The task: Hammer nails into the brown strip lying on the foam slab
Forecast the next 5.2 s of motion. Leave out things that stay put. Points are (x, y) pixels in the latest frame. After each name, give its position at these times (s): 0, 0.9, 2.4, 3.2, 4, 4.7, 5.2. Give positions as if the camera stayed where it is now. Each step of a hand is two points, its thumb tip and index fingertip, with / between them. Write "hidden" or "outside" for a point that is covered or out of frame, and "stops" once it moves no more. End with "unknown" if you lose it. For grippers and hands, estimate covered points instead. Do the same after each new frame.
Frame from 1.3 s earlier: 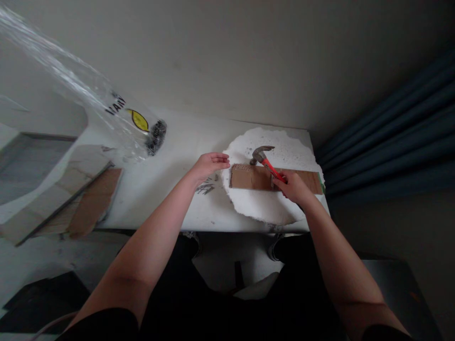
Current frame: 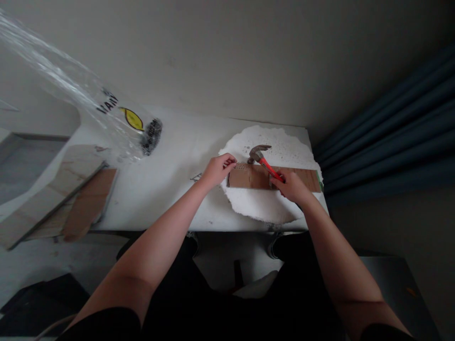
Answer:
red-handled claw hammer: (265, 162) (265, 162) (260, 158) (256, 160) (254, 164) (253, 164) (250, 167)
left hand: (236, 165)/(236, 165) (236, 165)/(237, 165) (236, 166)/(237, 166) (236, 166)/(236, 166) (224, 164)/(231, 160) (225, 167)/(232, 162) (221, 165)/(228, 160)
right hand: (272, 180)/(271, 180) (272, 180)/(271, 181) (271, 178)/(268, 179) (267, 179)/(265, 181) (266, 182)/(264, 184) (263, 183)/(262, 185) (260, 184)/(260, 185)

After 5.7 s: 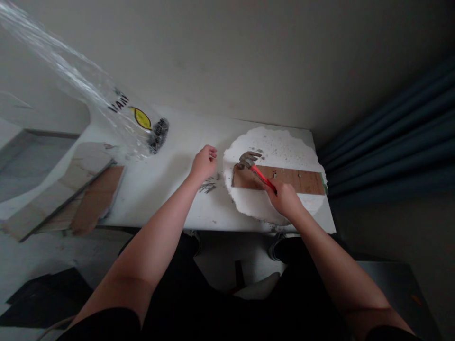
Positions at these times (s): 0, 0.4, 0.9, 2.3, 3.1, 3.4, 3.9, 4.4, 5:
red-handled claw hammer: (255, 170) (257, 169) (267, 167) stops
small metal nail: hidden hidden hidden (222, 160) (238, 164) stops
left hand: (212, 161)/(217, 153) (203, 177)/(205, 175) (209, 178)/(209, 181) (224, 163)/(222, 161) (239, 166)/(237, 164) (239, 167)/(237, 165) (240, 165)/(239, 164) stops
right hand: (266, 186)/(266, 187) (268, 185)/(267, 185) (275, 181)/(276, 181) (274, 184)/(273, 182) (273, 185)/(276, 190) (273, 182)/(276, 191) stops

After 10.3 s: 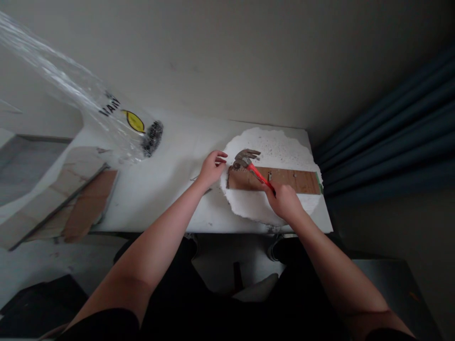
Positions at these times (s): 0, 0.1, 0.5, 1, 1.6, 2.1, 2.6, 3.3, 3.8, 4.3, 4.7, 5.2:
red-handled claw hammer: (253, 169) (251, 170) (250, 170) (253, 166) (260, 164) (264, 159) (263, 160) (265, 158) (259, 161) (257, 164) (258, 162) (255, 166)
small metal nail: hidden hidden hidden hidden (209, 162) (238, 163) (239, 164) (239, 166) stops
left hand: (222, 166)/(226, 158) (220, 165)/(224, 157) (205, 160)/(206, 156) (199, 178)/(199, 176) (209, 165)/(208, 164) (238, 165)/(238, 162) (239, 165)/(239, 164) (240, 167)/(238, 157) (239, 168)/(233, 156) (239, 168)/(233, 157) (239, 168)/(234, 157) (238, 171)/(236, 159)
right hand: (263, 186)/(266, 191) (263, 187)/(266, 192) (260, 188)/(263, 191) (264, 184)/(267, 190) (270, 180)/(272, 187) (274, 175)/(275, 181) (272, 176)/(274, 184) (274, 175)/(275, 184) (270, 180)/(272, 189) stops

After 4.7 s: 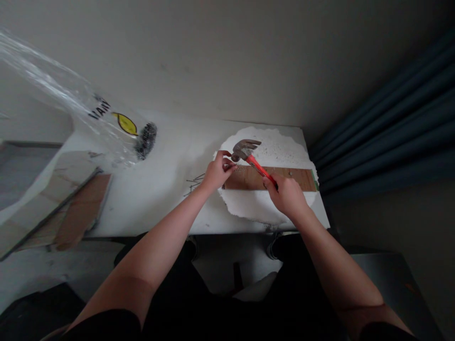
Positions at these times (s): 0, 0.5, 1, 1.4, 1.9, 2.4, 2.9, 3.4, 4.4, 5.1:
red-handled claw hammer: (253, 161) (250, 165) (252, 164) (249, 167) (248, 170) (257, 162) stops
left hand: (235, 168)/(230, 157) (234, 170)/(232, 159) (223, 165)/(224, 153) (217, 163)/(218, 153) (208, 164)/(208, 154) (196, 184)/(196, 180) (197, 186)/(198, 187) (201, 190)/(198, 188) (229, 165)/(230, 165) (236, 166)/(239, 165)

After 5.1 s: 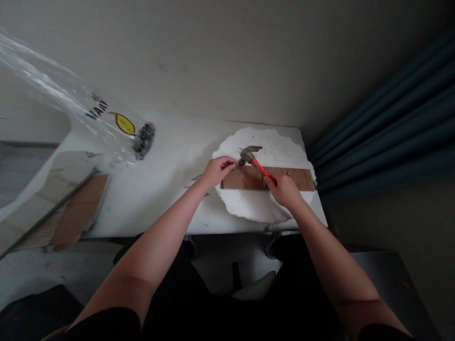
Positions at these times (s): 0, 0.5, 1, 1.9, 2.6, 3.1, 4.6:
red-handled claw hammer: (257, 164) (256, 164) (255, 159) (258, 159) (252, 164) (254, 164) (248, 169)
left hand: (235, 166)/(237, 165) (235, 166)/(237, 165) (235, 168)/(232, 159) (235, 169)/(231, 159) (234, 170)/(232, 159) (228, 168)/(228, 156) (202, 181)/(202, 178)
right hand: (266, 178)/(267, 185) (266, 178)/(269, 185) (266, 179)/(269, 184) (268, 178)/(270, 185) (264, 181)/(267, 187) (265, 182)/(268, 187) (259, 186)/(263, 190)

